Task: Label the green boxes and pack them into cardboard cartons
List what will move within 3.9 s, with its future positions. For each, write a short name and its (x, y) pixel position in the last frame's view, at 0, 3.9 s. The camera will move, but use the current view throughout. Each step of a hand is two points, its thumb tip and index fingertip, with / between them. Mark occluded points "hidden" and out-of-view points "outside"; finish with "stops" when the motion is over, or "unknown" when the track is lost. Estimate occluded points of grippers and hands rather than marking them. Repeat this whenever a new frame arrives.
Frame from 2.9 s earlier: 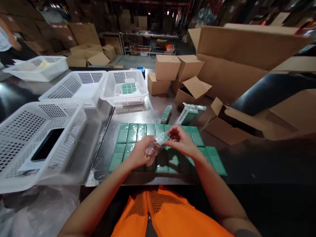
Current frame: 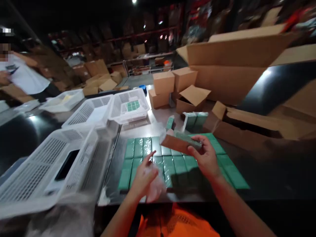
green box: (181, 142) (162, 160)
crumpled clear plastic wrap: (155, 186) (143, 167)
left hand: (158, 170)/(156, 156) (154, 164)/(149, 160)
right hand: (185, 143)/(189, 137) (162, 164)/(166, 157)

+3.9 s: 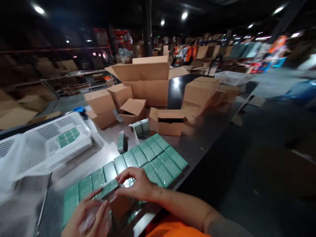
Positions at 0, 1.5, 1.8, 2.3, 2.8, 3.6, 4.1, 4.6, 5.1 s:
crumpled clear plastic wrap: (90, 219) (109, 219) (110, 218) (110, 219) (110, 219) (111, 219) stops
left hand: (106, 202)/(100, 201) (114, 207)/(116, 187) (114, 204)/(113, 183) (114, 206)/(115, 189) (114, 206)/(115, 188) (114, 207)/(115, 189) (116, 205)/(116, 190) stops
right hand: (112, 198)/(118, 184) (117, 200)/(115, 181) (118, 197)/(116, 181) (118, 196)/(118, 184) (118, 195)/(119, 184) (120, 194)/(119, 184) stops

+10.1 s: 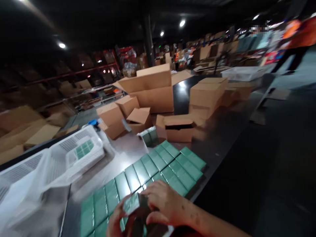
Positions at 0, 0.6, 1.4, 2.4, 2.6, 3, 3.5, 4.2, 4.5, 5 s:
green box: (133, 206) (128, 201) (137, 192) (174, 138) (173, 142) (171, 142) (167, 145) stops
green box: (147, 138) (147, 138) (147, 138) (147, 138) (147, 138) (147, 138) (145, 136) (134, 195) (130, 198) (133, 204)
left hand: (133, 204)/(131, 202) (126, 213)/(126, 195) (132, 203)/(129, 194) outside outside outside outside (131, 207)/(127, 191) (127, 207)/(120, 196) (132, 213)/(122, 194)
right hand: (144, 222)/(150, 205) (143, 210)/(139, 214) (139, 206)/(140, 185) (170, 130)/(173, 129) (169, 134)/(170, 133) (171, 140)/(170, 137) (136, 137)/(136, 136) (136, 202)/(131, 194) (135, 203)/(134, 206) (134, 206)/(135, 207)

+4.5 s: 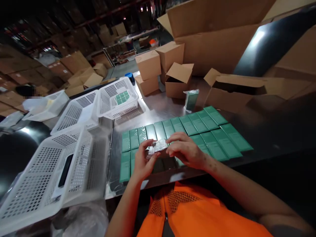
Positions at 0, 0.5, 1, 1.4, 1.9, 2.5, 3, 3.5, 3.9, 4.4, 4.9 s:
green box: (159, 147) (161, 152) (168, 152) (168, 150) (167, 150) (170, 154) (169, 156) (169, 154) (180, 155) (267, 127) (254, 130)
crumpled clear plastic wrap: hidden hidden hidden hidden hidden hidden hidden hidden (163, 166) (164, 173) (157, 180)
left hand: (158, 152)/(153, 142) (162, 157)/(155, 142) (165, 157)/(164, 151) (164, 157)/(162, 145) (162, 156)/(160, 153) (161, 146)/(158, 157) (160, 150)/(159, 155) (155, 151)/(154, 145) (173, 165)/(172, 157) (162, 172)/(162, 177) (159, 180)/(158, 179)
right hand: (170, 152)/(168, 154) (170, 155)/(169, 155) (180, 158)/(180, 154) (177, 155)/(179, 156) (177, 161)/(172, 160) (168, 161)/(175, 146) (169, 163)/(171, 159) (166, 171)/(174, 142) (183, 159)/(181, 155) (257, 107)/(253, 111) (233, 160)/(224, 137)

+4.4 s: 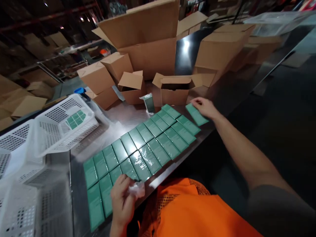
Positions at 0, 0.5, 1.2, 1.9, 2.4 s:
green box: (197, 114) (191, 117) (185, 123) (159, 150) (159, 150)
green box: (149, 103) (149, 103) (149, 103) (143, 108) (132, 163)
crumpled clear plastic wrap: (137, 190) (131, 204) (140, 205) hidden hidden
left hand: (134, 191)/(135, 196) (131, 204)/(133, 201) (139, 202)/(141, 197) (123, 216)/(129, 209) (125, 171)/(120, 160)
right hand: (191, 98)/(191, 102) (191, 144)/(181, 128) (191, 144)/(185, 130) (136, 107)/(134, 103) (129, 174)/(120, 162)

